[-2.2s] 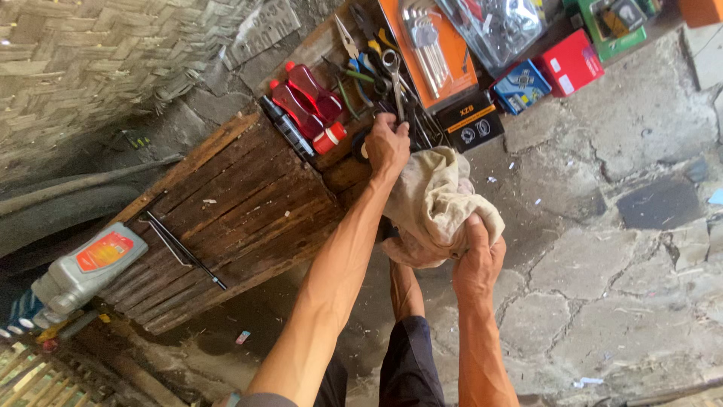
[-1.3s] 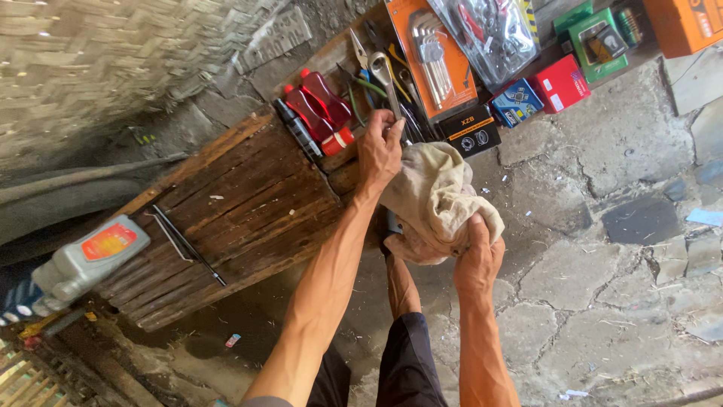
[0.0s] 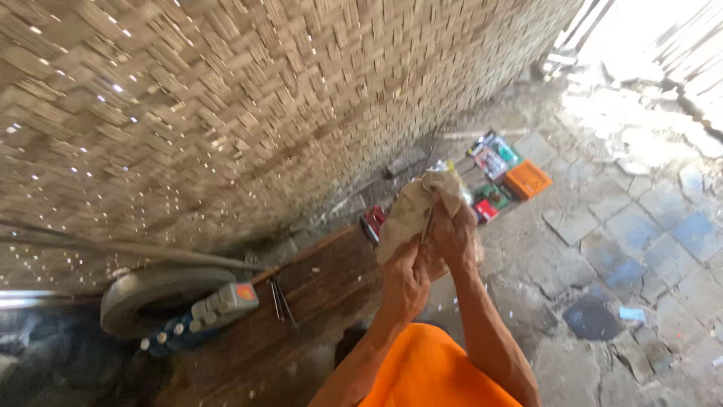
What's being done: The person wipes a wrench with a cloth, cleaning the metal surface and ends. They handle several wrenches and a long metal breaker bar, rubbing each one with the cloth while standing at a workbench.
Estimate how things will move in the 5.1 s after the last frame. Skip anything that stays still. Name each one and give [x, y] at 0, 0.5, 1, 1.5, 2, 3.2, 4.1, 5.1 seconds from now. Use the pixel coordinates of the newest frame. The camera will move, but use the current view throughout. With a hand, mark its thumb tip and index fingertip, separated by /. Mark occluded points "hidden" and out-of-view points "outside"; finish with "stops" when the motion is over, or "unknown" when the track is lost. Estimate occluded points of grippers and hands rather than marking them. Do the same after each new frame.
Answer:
silver ring wrench: [426, 232] [413, 219] [404, 243] [413, 246] [413, 256] [438, 269] [436, 275] [405, 259]
dirty beige cloth: [418, 217] [389, 225] [400, 225] [423, 247] [427, 253] [432, 266] [423, 285] [391, 297]
left hand: [420, 253]/[423, 235] [422, 244]/[418, 223] [413, 272]/[407, 241] [407, 266]/[411, 245] [414, 269]/[415, 246] [407, 243]/[417, 226] [416, 249]/[417, 233] [407, 221]/[410, 218]
right hand: [439, 197]/[436, 190] [415, 216]/[415, 212] [422, 207]/[419, 196] [440, 212]/[436, 220] [434, 221]/[436, 226] [457, 239]/[435, 235] [446, 248]/[434, 241] [420, 253]/[403, 258]

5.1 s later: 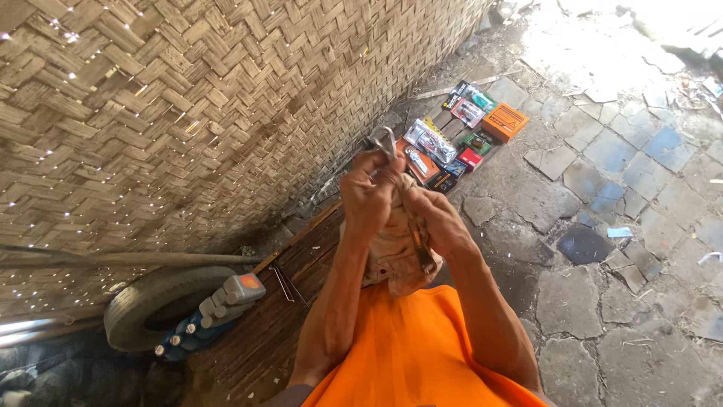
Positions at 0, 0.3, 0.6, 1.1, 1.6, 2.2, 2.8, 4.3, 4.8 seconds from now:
silver ring wrench: [404, 201] [372, 180] [366, 182] [346, 178] [339, 181] [347, 190] [322, 170] [381, 204] [391, 213]
dirty beige cloth: [398, 243] [398, 252] [400, 254] [393, 258] [388, 253] [387, 256] [402, 234] [420, 189] [417, 216]
left hand: [398, 160]/[400, 157] [353, 137]/[358, 133] [339, 143]/[353, 143] [314, 155]/[327, 143] [289, 157]/[303, 145] [299, 159]/[312, 149] [309, 157]/[336, 159] [392, 196]/[392, 199] [404, 211]/[400, 200]
right hand: [418, 193]/[402, 203] [398, 213]/[383, 216] [394, 213]/[385, 223] [402, 217]/[392, 227] [408, 213]/[392, 214] [408, 217]/[390, 213] [439, 197]/[411, 199] [430, 170]/[421, 171] [416, 170]/[411, 181]

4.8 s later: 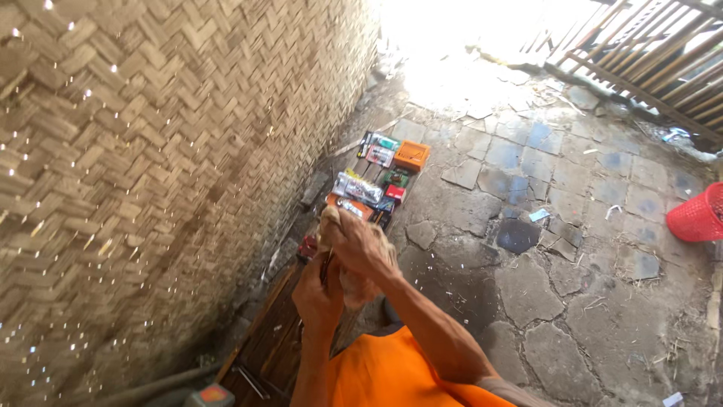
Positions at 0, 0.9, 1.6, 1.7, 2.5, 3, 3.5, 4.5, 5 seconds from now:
silver ring wrench: [324, 267] [311, 283] [311, 287] [313, 285] [313, 273] [314, 272] [314, 276] [303, 264] [318, 265]
dirty beige cloth: [350, 260] [363, 284] [359, 289] [359, 287] [352, 260] [354, 269] [359, 271] [354, 261] [352, 273]
left hand: [335, 261]/[328, 252] [337, 271]/[333, 255] [335, 264]/[331, 250] [336, 259]/[331, 245] [314, 249]/[331, 244] [319, 249]/[325, 240] [321, 252]/[315, 241] [308, 252]/[317, 244] [327, 245]/[339, 244]
right hand: [332, 220]/[334, 231] [342, 243]/[338, 249] [341, 238]/[338, 245] [347, 222]/[336, 235] [359, 220]/[350, 217] [344, 234]/[342, 223] [349, 240]/[345, 229] [363, 212]/[354, 210] [349, 225]/[337, 225]

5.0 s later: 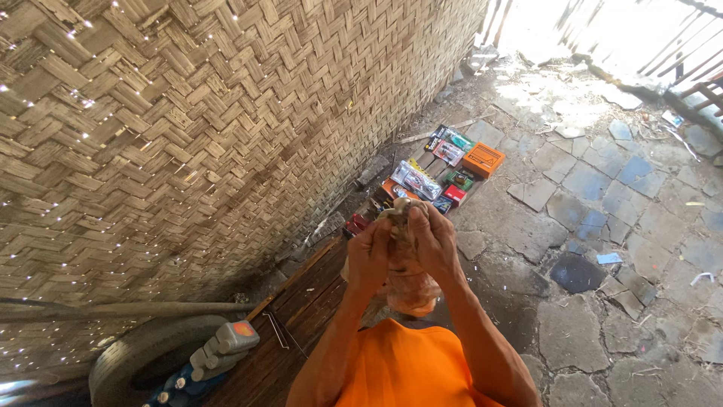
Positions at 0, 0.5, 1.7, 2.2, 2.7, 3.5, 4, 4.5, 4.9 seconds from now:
silver ring wrench: [373, 240] [370, 236] [359, 232] [357, 220] [348, 217] [354, 211] [311, 208] [316, 206] [319, 207]
dirty beige cloth: [404, 258] [412, 250] [380, 278] [379, 281] [384, 286] [383, 245] [385, 272] [377, 270] [377, 269]
left hand: [387, 223]/[398, 225] [345, 205]/[370, 201] [334, 205]/[343, 200] [352, 214]/[364, 210] [351, 214]/[355, 208] [361, 213]/[363, 209] [317, 207]/[321, 202] [328, 209]/[324, 200] [332, 210]/[336, 205]
right hand: [416, 210]/[402, 206] [442, 201]/[418, 200] [371, 256]/[372, 244] [375, 250]/[373, 244] [381, 248]/[375, 251] [378, 247]/[388, 214] [402, 238]/[392, 223] [388, 238]/[380, 224] [377, 249]/[379, 229]

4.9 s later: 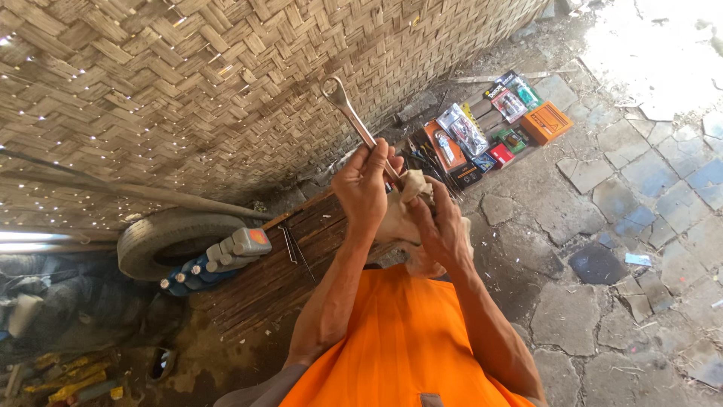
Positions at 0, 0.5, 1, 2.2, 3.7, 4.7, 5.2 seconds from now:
silver ring wrench: [368, 139] [374, 154] [382, 154] [391, 160] [338, 222] [251, 293] [244, 291]
dirty beige cloth: [409, 222] [409, 233] [413, 231] [433, 205] [397, 225] [309, 283] [307, 276]
left hand: [382, 147]/[387, 142] [379, 152]/[386, 147] [389, 156]/[394, 149] [401, 162]/[400, 155] [319, 214]/[341, 201] [244, 292]/[255, 278] [247, 294]/[250, 283]
right hand: [416, 202]/[423, 182] [443, 188]/[425, 173] [433, 190]/[421, 178] [459, 162]/[437, 159] [405, 181]/[386, 185] [306, 239]/[293, 245] [312, 233]/[299, 232]

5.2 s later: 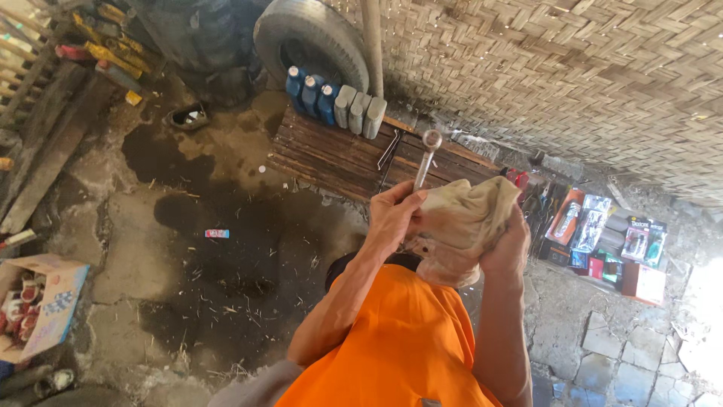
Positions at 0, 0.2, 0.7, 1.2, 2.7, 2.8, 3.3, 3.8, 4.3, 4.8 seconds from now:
silver ring wrench: [418, 187] [394, 169] [395, 183] [412, 191] [407, 144] [406, 143] stops
dirty beige cloth: [463, 226] [474, 223] [521, 223] [501, 223] [421, 175] stops
left hand: [422, 193]/[425, 185] [400, 178]/[402, 172] [401, 191]/[399, 180] [419, 196]/[418, 195] [404, 149]/[403, 145] [404, 148]/[403, 144] [404, 147]/[402, 142] [404, 148]/[402, 143] [403, 146]/[401, 142] [399, 148]/[396, 146]
right hand: [518, 205]/[499, 190] [545, 198]/[526, 180] [593, 209]/[578, 188] [554, 217]/[541, 204] [433, 168]/[429, 171] [433, 167]/[428, 171] [435, 164]/[430, 166] stops

